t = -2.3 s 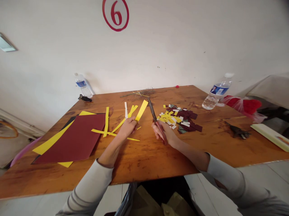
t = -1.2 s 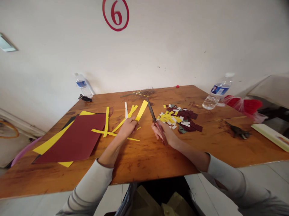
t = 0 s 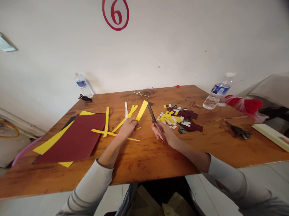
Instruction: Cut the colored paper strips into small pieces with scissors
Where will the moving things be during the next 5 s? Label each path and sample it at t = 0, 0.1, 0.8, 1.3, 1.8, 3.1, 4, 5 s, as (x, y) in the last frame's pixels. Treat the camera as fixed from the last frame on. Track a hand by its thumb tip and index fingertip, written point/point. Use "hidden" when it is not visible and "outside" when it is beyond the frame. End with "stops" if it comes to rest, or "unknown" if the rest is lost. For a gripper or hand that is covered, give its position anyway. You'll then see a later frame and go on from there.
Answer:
scissors with dark red handles: (154, 122) (154, 122) (155, 122) (155, 122) (157, 119) (160, 117) (168, 117) (165, 118)
right hand: (150, 126)/(156, 130) (149, 126)/(156, 130) (150, 129)/(154, 130) (150, 127)/(154, 129) (152, 123)/(156, 128) (154, 120)/(156, 126) (162, 116)/(161, 123) (154, 122)/(160, 124)

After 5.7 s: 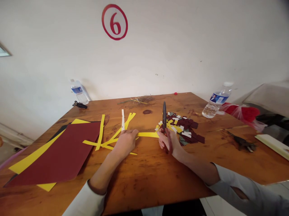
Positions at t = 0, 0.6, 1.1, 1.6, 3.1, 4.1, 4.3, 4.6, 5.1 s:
long wide yellow paper strip: (136, 134) (137, 135) (137, 134) (137, 134) (136, 136) (135, 136) (135, 136) (135, 136) (133, 130)
left hand: (132, 136)/(136, 137) (132, 136)/(136, 138) (131, 136)/(136, 138) (131, 136)/(137, 136) (131, 137)/(136, 139) (131, 138)/(136, 139) (131, 137)/(135, 139) (131, 138)/(136, 138) (153, 143)/(153, 141)

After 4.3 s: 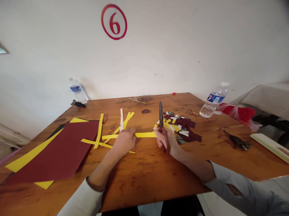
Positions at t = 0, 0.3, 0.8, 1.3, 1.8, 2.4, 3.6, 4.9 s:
scissors with dark red handles: (162, 126) (161, 126) (166, 125) (163, 127) (153, 133) (157, 136) (157, 134) (159, 134)
long wide yellow paper strip: (133, 135) (133, 135) (131, 128) (130, 130) (120, 130) (117, 129) (127, 127) (127, 129)
left hand: (130, 136)/(134, 138) (130, 137)/(135, 137) (151, 141)/(151, 140) (156, 132)/(153, 133) (140, 120)/(138, 122) (147, 114)/(142, 119) (152, 120)/(149, 122) (153, 120)/(149, 121)
right hand: (152, 131)/(157, 132) (152, 132)/(157, 132) (154, 129)/(160, 131) (152, 130)/(158, 133) (145, 140)/(153, 141) (151, 140)/(155, 144) (151, 140)/(156, 144) (154, 138)/(156, 142)

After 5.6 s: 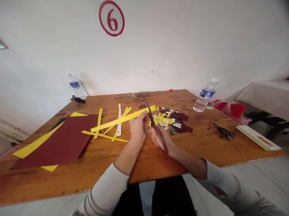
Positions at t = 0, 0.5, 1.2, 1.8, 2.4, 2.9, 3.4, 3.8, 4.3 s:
left hand: (148, 111)/(145, 113) (148, 111)/(145, 114) (148, 112)/(146, 114) (147, 113)/(146, 114) (148, 113)/(146, 114) (143, 110)/(141, 111) stops

